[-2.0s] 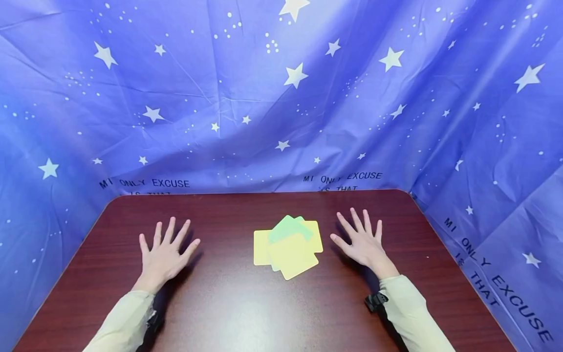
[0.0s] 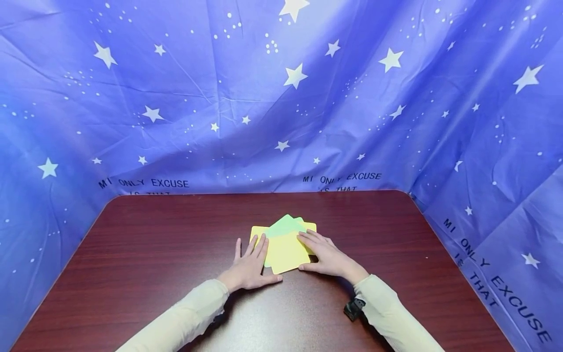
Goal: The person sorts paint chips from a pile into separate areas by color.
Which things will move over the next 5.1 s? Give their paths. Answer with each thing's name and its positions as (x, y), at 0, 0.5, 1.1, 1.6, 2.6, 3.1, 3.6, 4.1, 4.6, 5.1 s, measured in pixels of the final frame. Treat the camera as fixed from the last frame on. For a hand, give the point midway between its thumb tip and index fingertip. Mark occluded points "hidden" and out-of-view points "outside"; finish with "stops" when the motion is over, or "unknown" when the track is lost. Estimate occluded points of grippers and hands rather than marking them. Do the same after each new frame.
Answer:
yellow paint chip: (288, 252) (284, 245) (283, 240) (285, 234) (301, 223) (313, 222) (327, 225) (343, 231) (351, 236) (350, 239)
left hand: (278, 259) (274, 251) (274, 244) (274, 238) (290, 231) (303, 228) (317, 229) (333, 235) (339, 240) (339, 248)
right hand: (302, 252) (299, 247) (298, 244) (302, 238) (320, 231) (331, 231) (346, 233) (362, 240) (368, 244) (370, 249)

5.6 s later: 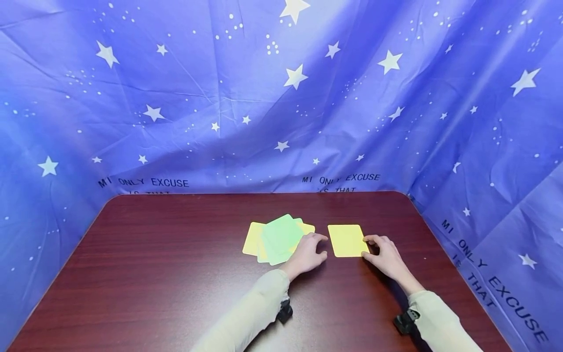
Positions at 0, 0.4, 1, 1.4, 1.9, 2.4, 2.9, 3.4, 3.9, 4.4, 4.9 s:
green paint chip: (283, 237) (283, 237) (283, 237) (283, 237) (281, 231) (280, 233) (281, 235) (281, 232) (278, 230) (270, 229) (260, 229)
left hand: (331, 248) (314, 245) (283, 241) (273, 245) (276, 248) (276, 247) (273, 244) (272, 238) (267, 235) (259, 234) (249, 235)
right hand: (368, 248) (356, 243) (332, 241) (316, 239) (303, 238) (303, 237) (300, 239) (300, 235) (296, 233) (289, 232) (280, 230)

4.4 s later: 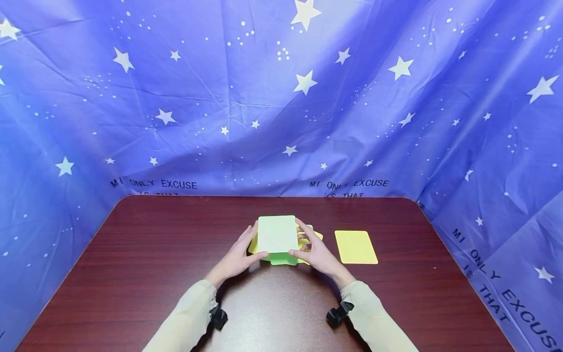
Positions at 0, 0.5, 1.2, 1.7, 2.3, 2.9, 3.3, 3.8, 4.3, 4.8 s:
green paint chip: (278, 234) (268, 233) (241, 232) (222, 233) (210, 242) (212, 247) stops
left hand: (266, 238) (256, 238) (228, 238) (210, 239) (199, 248) (199, 251) (199, 251) (204, 250) (230, 248) (257, 246)
right hand: (296, 236) (286, 234) (260, 232) (242, 236) (229, 244) (230, 249) (229, 250) (236, 251) (258, 249) (275, 251)

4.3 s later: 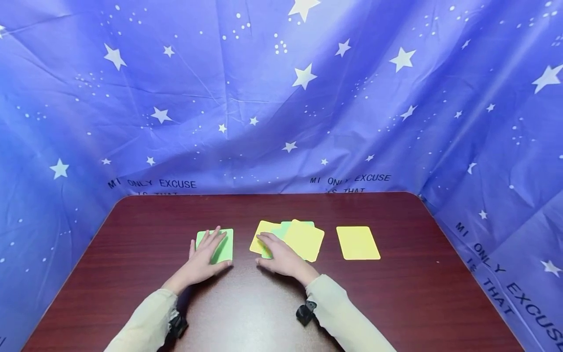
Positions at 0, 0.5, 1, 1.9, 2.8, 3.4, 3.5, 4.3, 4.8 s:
yellow paint chip: hidden hidden hidden hidden hidden (302, 269) (302, 269) (298, 257) (298, 257)
left hand: (231, 248) (258, 245) (272, 245) (289, 244) (288, 243) (287, 249) (288, 248) (287, 236) (289, 234)
right hand: (260, 248) (277, 249) (298, 246) (319, 245) (317, 248) (314, 250) (314, 250) (318, 241) (321, 239)

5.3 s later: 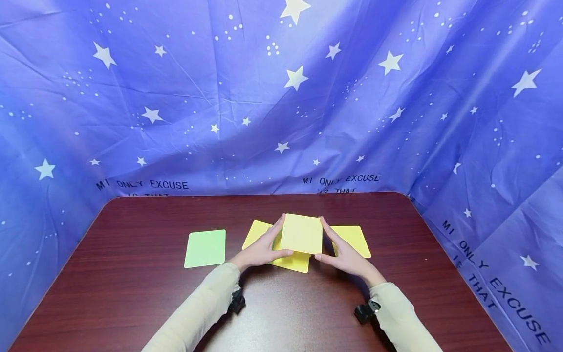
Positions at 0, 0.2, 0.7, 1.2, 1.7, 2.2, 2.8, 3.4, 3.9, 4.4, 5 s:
yellow paint chip: (302, 234) (308, 234) (330, 235) (344, 238) stops
yellow paint chip: (292, 260) (292, 260) (292, 260) (292, 260) (292, 260) (292, 260) (292, 260) (292, 260) (292, 260) (280, 247) (281, 249)
left hand: (292, 234) (298, 235) (316, 239) (331, 241) (338, 243) (335, 241) (307, 244) (280, 243) (278, 250) unknown
right hand: (323, 237) (329, 239) (345, 239) (359, 241) (363, 242) (361, 243) (347, 245) (325, 250) (311, 253) stops

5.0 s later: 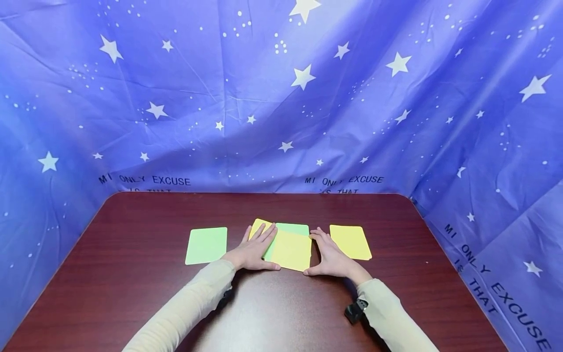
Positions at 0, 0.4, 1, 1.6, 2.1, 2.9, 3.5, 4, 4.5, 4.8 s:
yellow paint chip: (290, 250) (291, 250) (295, 240) (309, 240) (325, 240) (342, 242) (350, 240) stops
left hand: (282, 248) (282, 250) (283, 240) (299, 238) (315, 239) (333, 238) (341, 237) (340, 241) stops
right hand: (311, 255) (311, 253) (314, 243) (329, 243) (345, 245) (361, 247) (368, 245) (368, 249) (366, 245) (360, 245)

